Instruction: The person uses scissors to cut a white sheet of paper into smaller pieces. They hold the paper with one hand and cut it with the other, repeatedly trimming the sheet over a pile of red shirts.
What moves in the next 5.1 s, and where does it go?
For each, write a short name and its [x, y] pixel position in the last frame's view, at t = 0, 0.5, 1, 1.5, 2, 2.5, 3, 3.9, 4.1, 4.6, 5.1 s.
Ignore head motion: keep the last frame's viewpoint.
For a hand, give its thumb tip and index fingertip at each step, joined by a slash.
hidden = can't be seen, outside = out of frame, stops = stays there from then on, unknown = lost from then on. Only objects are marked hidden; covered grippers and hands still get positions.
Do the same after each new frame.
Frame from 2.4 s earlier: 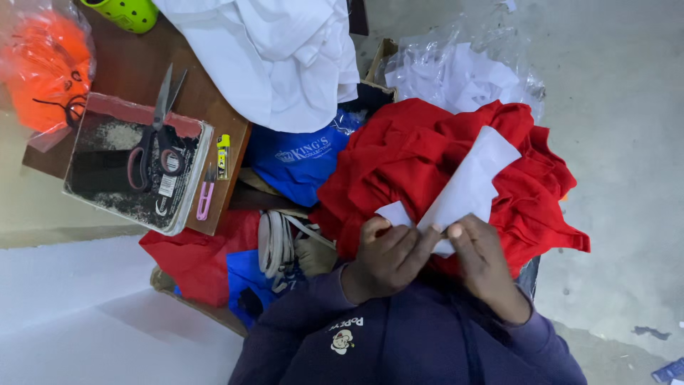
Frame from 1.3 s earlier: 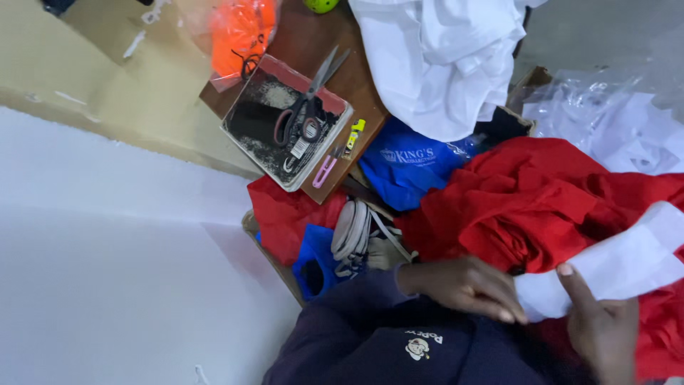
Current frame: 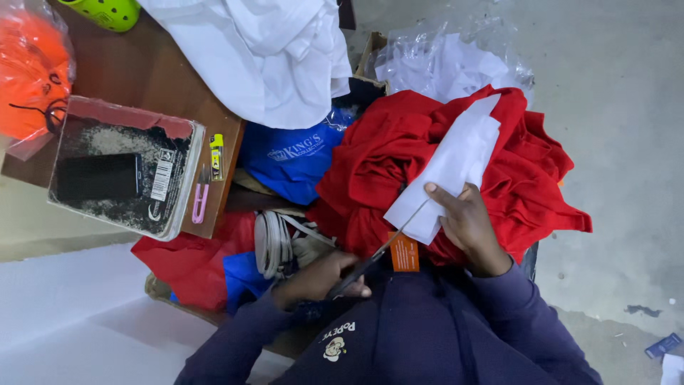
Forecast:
large black-handled scissors: [376, 257] [353, 284] [370, 262] [390, 258] [401, 248] [387, 242] [370, 254] [394, 266] [395, 262] [387, 265] [377, 266]
white backing paper sheet: [449, 171] [453, 173] [449, 193] [459, 213] [458, 221] [475, 238] [501, 236] [481, 253] [467, 260] [462, 268] [503, 244]
red polo shirt: [411, 171] [410, 168] [411, 166] [417, 170] [421, 169] [428, 169] [435, 167] [431, 172] [431, 173] [432, 175] [443, 173]
left hand: [370, 295]/[361, 284] [331, 297]/[321, 303] [351, 297]/[339, 290] [371, 278]/[366, 267] [383, 285]/[375, 277] [345, 253]/[347, 230] [333, 274]/[342, 243] [357, 295]/[357, 278] [356, 293]/[353, 286] [337, 258]/[345, 246] [333, 286]/[343, 265]
right hand: [413, 184]/[416, 184] [436, 200]/[432, 195] [419, 223]/[414, 226] [422, 248]/[419, 239] [406, 251]/[409, 251] [436, 237]/[431, 217] [484, 237]/[486, 210] [455, 270]/[449, 252] [440, 270]/[433, 250] [522, 224]/[460, 202] [477, 262]/[475, 237]

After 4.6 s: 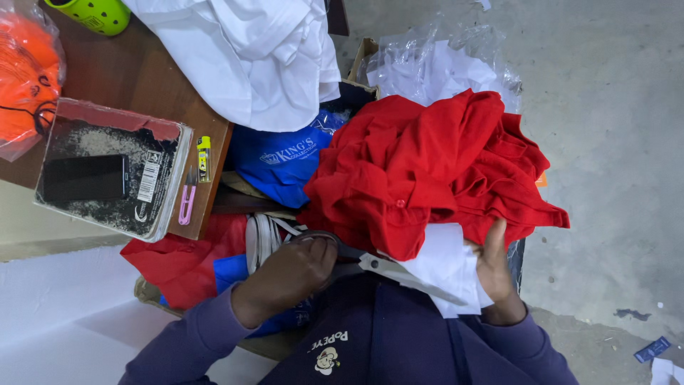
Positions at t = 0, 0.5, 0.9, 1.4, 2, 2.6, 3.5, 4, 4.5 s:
large black-handled scissors: [372, 264] [363, 266] [367, 269] [370, 268] [361, 265] [377, 238] [413, 208] [403, 203] [379, 211]
white backing paper sheet: [447, 267] [484, 243] [462, 244] [452, 246] [436, 244] [436, 240] [465, 200] [470, 236] [431, 216]
left hand: [324, 258]/[332, 246] [319, 286]/[330, 265] [320, 292]/[329, 273] [333, 297]/[333, 281] [324, 297]/[322, 289] [345, 268]/[340, 258] [422, 259]/[428, 243] [417, 244]/[415, 235] [406, 249]/[402, 231]
right hand: [503, 224]/[445, 202] [459, 261]/[458, 237] [430, 277]/[452, 283] [413, 278]/[409, 264] [389, 275]/[384, 256] [429, 244]/[424, 235] [452, 227]/[466, 190] [472, 231]/[466, 225] [413, 261]/[427, 239]

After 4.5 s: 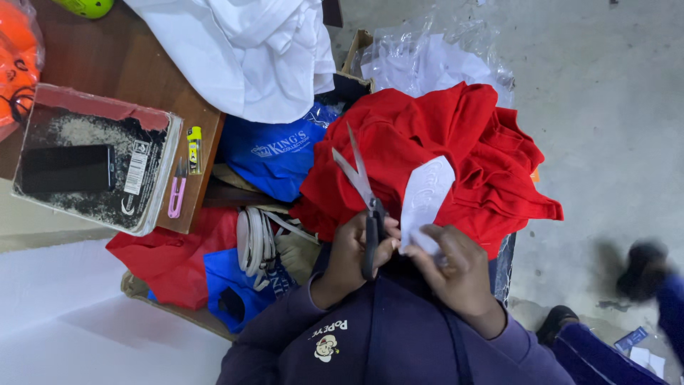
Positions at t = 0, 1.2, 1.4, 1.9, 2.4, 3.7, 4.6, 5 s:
large black-handled scissors: [372, 203] [381, 219] [369, 203] [354, 207] [352, 264] [405, 169] [212, 256] [342, 204]
white backing paper sheet: [424, 209] [412, 218] [408, 221] [436, 230] [433, 218] [444, 235] [492, 228] [534, 213]
red polo shirt: [411, 166] [409, 175] [414, 172] [392, 163] [374, 168] [363, 172] [247, 267] [256, 254]
left hand: [398, 242]/[395, 224] [388, 262]/[377, 255] [377, 260]/[369, 251] [359, 262]/[366, 252] [327, 302]/[323, 293] [389, 203]/[374, 162] [212, 273]/[202, 260] [351, 244]/[341, 232]
right hand: [406, 254]/[420, 231] [389, 255]/[402, 244] [380, 259]/[394, 227] [426, 227]/[427, 214] [427, 198]/[437, 217] [447, 208]/[445, 206] [492, 184]/[502, 156] [526, 154]/[543, 143]

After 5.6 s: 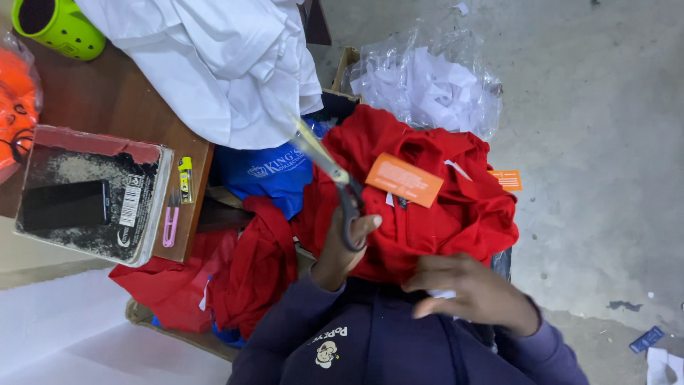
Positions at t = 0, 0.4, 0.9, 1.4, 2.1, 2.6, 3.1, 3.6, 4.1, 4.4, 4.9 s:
large black-handled scissors: [339, 175] [222, 224] [240, 204] [334, 208] [286, 188] [374, 154] [369, 210] [305, 174] [387, 157] [334, 192] [340, 169]
white backing paper sheet: [441, 293] [432, 278] [423, 264] [441, 267] [467, 217] [474, 214] [480, 211] [438, 233] [424, 226] [432, 236] [447, 254]
red polo shirt: [411, 203] [387, 214] [397, 211] [404, 204] [411, 185] [416, 187] [406, 180] [413, 182] [407, 185] [410, 176] [410, 176]
white backing paper sheet: hidden hidden [396, 241] [391, 223] [384, 200] [384, 225] [402, 214] [367, 211] [386, 206] [398, 217] [392, 214]
left hand: [386, 220]/[374, 203] [302, 254]/[311, 226] [311, 241]/[297, 194] [378, 282]/[384, 241] [324, 199]/[303, 191] [378, 195]/[366, 181] [385, 233]/[385, 218] [344, 199]/[337, 191] [370, 184]/[365, 167] [371, 220]/[356, 205] [360, 197]/[355, 193]
right hand: [412, 314]/[403, 293] [392, 298]/[404, 292] [422, 271]/[410, 263] [408, 229]/[414, 216] [407, 226]/[405, 225] [392, 238]/[398, 230] [427, 177]/[433, 167] [368, 224]/[364, 201] [402, 170]/[420, 153] [421, 151]/[428, 145] [412, 205]/[433, 216]

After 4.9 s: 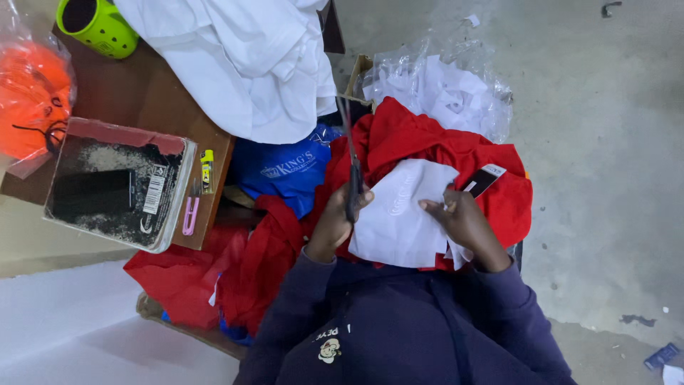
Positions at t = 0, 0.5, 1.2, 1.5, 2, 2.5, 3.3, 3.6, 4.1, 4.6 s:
large black-handled scissors: [355, 166] [358, 158] [337, 164] [381, 184] [334, 152] [360, 160] [420, 145] [400, 141] [414, 233] [402, 245]
white backing paper sheet: [457, 252] [458, 247] [458, 239] [458, 234] [537, 155] [481, 154] [508, 216] [485, 222] [457, 232] [457, 220]
red polo shirt: [422, 176] [417, 184] [419, 202] [423, 204] [422, 205] [419, 206] [417, 185] [414, 188] [405, 178] [402, 183]
white backing paper sheet: [404, 212] [414, 202] [410, 163] [403, 165] [394, 156] [392, 147] [449, 159] [446, 155] [485, 138] [494, 132]
left hand: [373, 194]/[368, 191] [389, 196]/[375, 178] [367, 208]/[368, 201] [417, 225]/[398, 203] [388, 201]/[377, 186] [392, 195]/[382, 180] [439, 184]/[423, 174] [422, 179]/[417, 178] [402, 279]/[404, 279] [388, 286]/[387, 288]
right hand: [424, 204]/[444, 215] [480, 199]/[482, 182] [431, 208]/[423, 200] [400, 179]/[415, 193] [474, 153]/[449, 143] [426, 179]/[434, 179] [447, 215]/[447, 207] [425, 210]/[428, 205] [480, 168]/[461, 203] [480, 160]/[473, 168]

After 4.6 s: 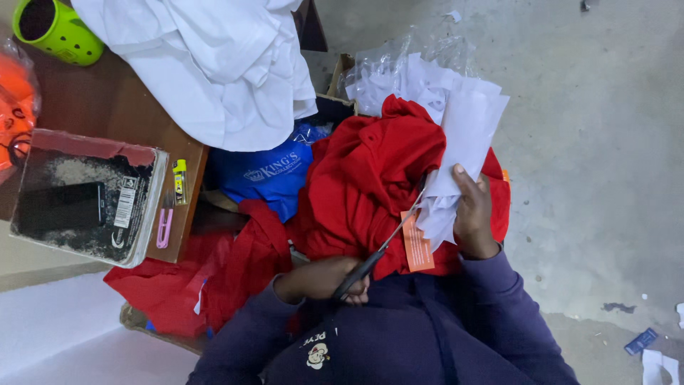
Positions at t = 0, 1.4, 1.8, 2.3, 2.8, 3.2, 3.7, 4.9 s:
large black-handled scissors: [383, 248] [410, 215] [410, 215] [413, 215] [409, 206] [397, 203] [398, 203] [405, 201]
white backing paper sheet: [435, 222] [414, 265] [416, 266] [417, 267] [415, 267] [440, 252] [411, 257] [414, 234]
red polo shirt: [379, 187] [372, 182] [368, 182] [370, 180] [368, 180] [372, 175] [371, 175] [378, 177]
white backing paper sheet: [468, 134] [458, 181] [459, 175] [457, 176] [452, 173] [463, 177] [462, 162] [468, 159]
left hand: [369, 291]/[368, 292] [400, 256]/[392, 256] [396, 251]/[392, 248] [394, 252]/[391, 245] [395, 246]/[389, 240] [383, 244]/[371, 234] [371, 227]/[365, 230] [377, 227]/[368, 223]
right hand: [456, 162]/[449, 170] [421, 220]/[419, 204] [424, 216]/[421, 202] [425, 216]/[423, 206] [417, 215]/[414, 209] [418, 220]/[429, 202] [393, 204]/[423, 183] [443, 176]/[437, 184]

